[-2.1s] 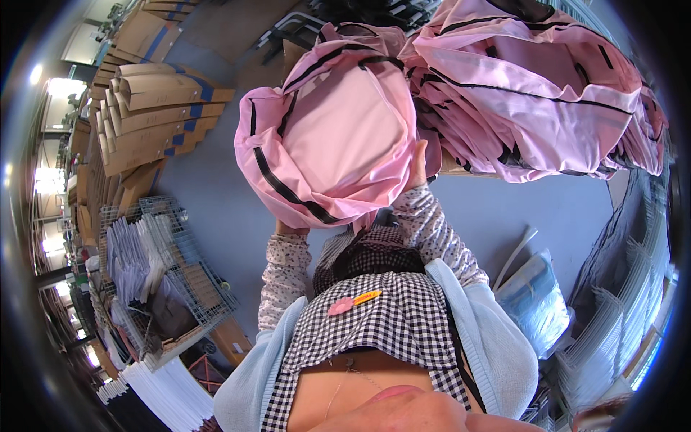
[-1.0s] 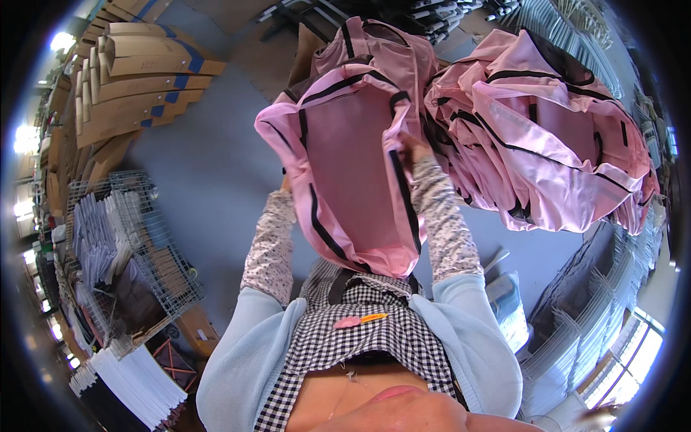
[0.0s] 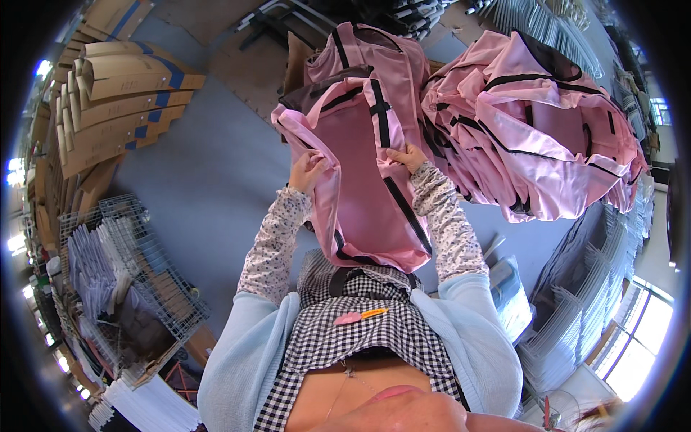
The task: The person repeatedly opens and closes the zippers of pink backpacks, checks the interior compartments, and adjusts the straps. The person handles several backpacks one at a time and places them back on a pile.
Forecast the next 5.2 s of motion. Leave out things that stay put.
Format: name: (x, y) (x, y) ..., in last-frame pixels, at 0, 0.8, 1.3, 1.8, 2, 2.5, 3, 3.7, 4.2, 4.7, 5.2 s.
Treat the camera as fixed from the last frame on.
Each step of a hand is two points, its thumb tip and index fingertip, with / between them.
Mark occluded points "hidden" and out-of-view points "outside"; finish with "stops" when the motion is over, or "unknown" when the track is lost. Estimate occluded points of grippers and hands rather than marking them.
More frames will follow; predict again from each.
pink fabric bag with black trim: (354, 171) (312, 178) (310, 182) (365, 80) (527, 157) (552, 149) (555, 150) (581, 146) (523, 121) (545, 123) (545, 123)
pink fabric bag with black trim: (383, 59) (383, 59) (383, 59) (383, 59) (383, 59) (383, 59) (383, 59) (383, 59) (383, 59) (383, 59) (365, 132)
left hand: (324, 160)/(321, 155) (221, 157)/(223, 155) (211, 157)/(211, 151) (117, 134)/(114, 128) (136, 59)/(148, 45) (514, 126)/(510, 90) (511, 81)/(508, 69) (543, 153)/(552, 114) (552, 173)/(564, 165) (387, 187)/(361, 166) (336, 163)/(338, 164)
right hand: (388, 150)/(388, 148) (398, 170)/(390, 161) (399, 164)/(402, 155) (600, 89)/(594, 69) unknown

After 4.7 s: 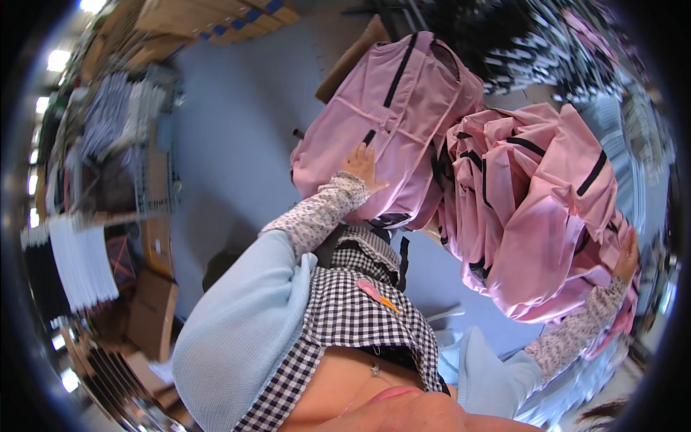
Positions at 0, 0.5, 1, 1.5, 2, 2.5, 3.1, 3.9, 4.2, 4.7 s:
pink fabric bag with black trim: (383, 130) (395, 126) (400, 119) (368, 113) (378, 129) (380, 134) (379, 133) (375, 135) (373, 134) (375, 124)
left hand: (382, 180)/(371, 148) (356, 136)/(358, 139) (359, 117)/(369, 122) (303, 104)/(303, 97) (349, 184)/(348, 184) (340, 166)/(341, 158) (348, 167)/(347, 164) (356, 176)/(355, 176) (356, 177)/(356, 178) (350, 182)/(350, 162)
right hand: (629, 236)/(631, 226) (383, 146)/(411, 137) (416, 152)/(424, 154) (457, 175)/(467, 173) (391, 219)/(401, 218) (395, 200)/(406, 188) (372, 194)/(381, 183) (368, 188)/(370, 174) (364, 187)/(366, 173) (363, 158)/(372, 149)

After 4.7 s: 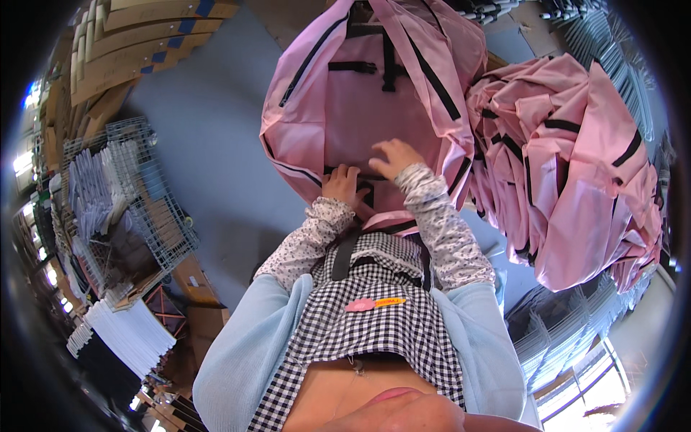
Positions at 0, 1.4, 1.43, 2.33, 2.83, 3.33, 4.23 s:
pink fabric bag with black trim: (369, 119) (381, 108) (381, 108) (370, 118) (375, 119) stops
left hand: (364, 190)/(357, 169) (379, 84)/(381, 67) (379, 84)/(382, 67) (366, 201)/(360, 187) (371, 174)/(375, 168) (380, 164)/(379, 159) (390, 175)/(379, 155)
right hand: (370, 163)/(375, 146) (410, 78)/(408, 77) (409, 79)/(408, 78) (388, 37)/(403, 37) (386, 117)/(380, 120) (386, 128)/(382, 128) (384, 138)/(379, 138)

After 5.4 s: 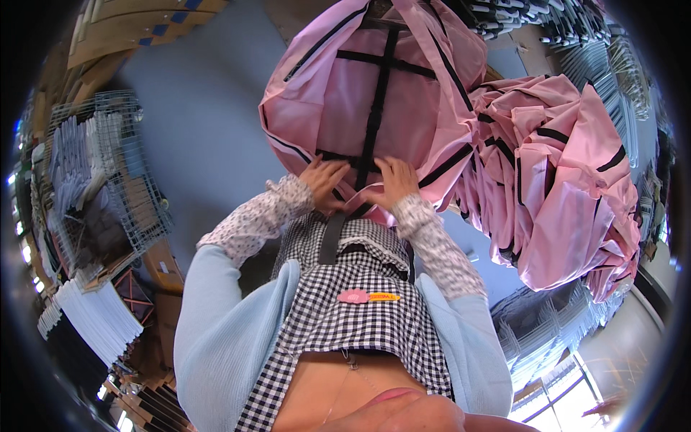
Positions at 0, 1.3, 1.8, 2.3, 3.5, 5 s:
pink fabric bag with black trim: (373, 108) (559, 78) outside outside (389, 94) (395, 74)
pink fabric bag with black trim: hidden (429, 210) (352, 91) (349, 113) stops

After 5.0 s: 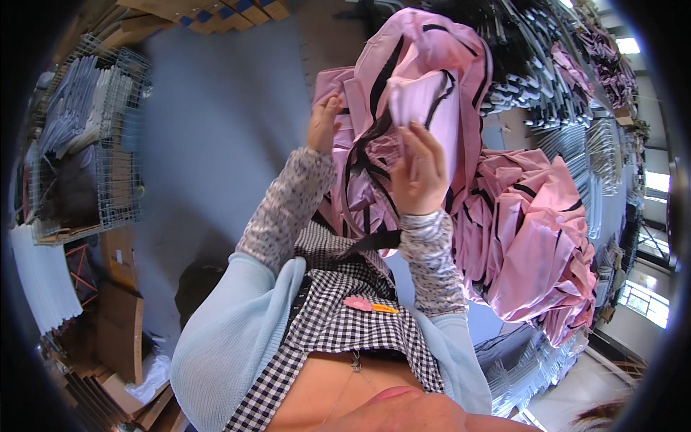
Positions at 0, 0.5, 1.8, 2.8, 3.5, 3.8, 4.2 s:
pink fabric bag with black trim: (410, 124) (409, 144) (388, 149) (375, 150) (376, 139) (380, 136) (384, 127)
left hand: (334, 99)/(345, 100) (351, 129)/(363, 122) (310, 155)/(320, 149) (287, 179)/(284, 174) (356, 127)/(358, 127) (352, 111)/(352, 108) (250, 46)/(252, 50)
right hand: (409, 162)/(407, 127) (419, 177)/(417, 140) (450, 208)/(425, 181) (426, 195)/(415, 203) (389, 158)/(392, 157) (415, 159)/(414, 156) (515, 211)/(517, 203)

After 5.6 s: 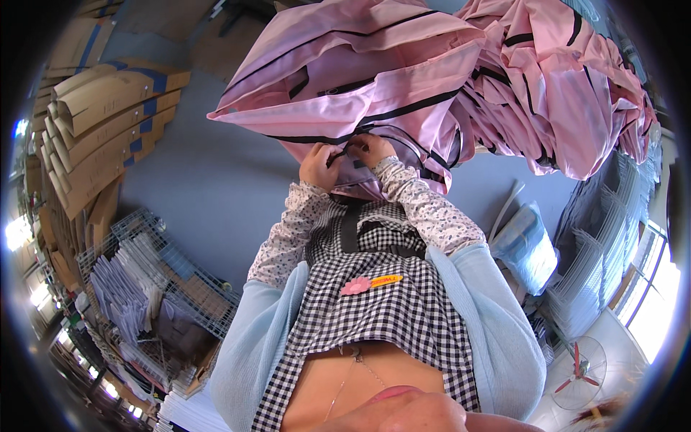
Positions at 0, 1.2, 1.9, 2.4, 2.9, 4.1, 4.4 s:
pink fabric bag with black trim: (351, 97) (352, 97) (344, 85) (355, 68) (554, 40) (569, 74) (569, 74)
pink fabric bag with black trim: (437, 151) (437, 151) (437, 151) (437, 151) (437, 151) (357, 114) (347, 111)
left hand: (339, 158)/(337, 151) (346, 162)/(347, 150) (407, 173)/(411, 168) (261, 158)/(251, 154) (540, 79)/(530, 71) (355, 166)/(334, 164) (358, 164)/(342, 156)
right hand: (349, 148)/(351, 142) (419, 161)/(420, 161) (427, 152)/(416, 158) (434, 134)/(429, 121) (629, 137)/(627, 127) (424, 152)/(422, 136) (379, 138)/(374, 119)

